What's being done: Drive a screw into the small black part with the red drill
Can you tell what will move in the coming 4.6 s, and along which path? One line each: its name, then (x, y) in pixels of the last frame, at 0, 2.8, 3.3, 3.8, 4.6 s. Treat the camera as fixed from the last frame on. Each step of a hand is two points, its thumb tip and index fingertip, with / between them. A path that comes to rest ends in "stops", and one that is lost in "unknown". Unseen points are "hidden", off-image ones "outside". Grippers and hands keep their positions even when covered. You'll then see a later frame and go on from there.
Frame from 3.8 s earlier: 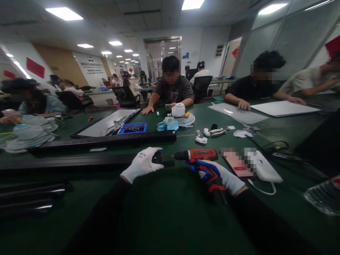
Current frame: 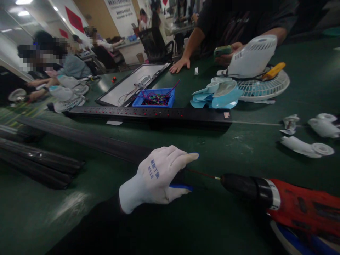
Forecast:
red cordless drill: hidden hidden hidden (301, 179) (313, 194)
left hand: (192, 190)/(197, 155) (191, 190)/(186, 153) (191, 189)/(183, 155) (194, 161)/(187, 138) (189, 160)/(190, 141)

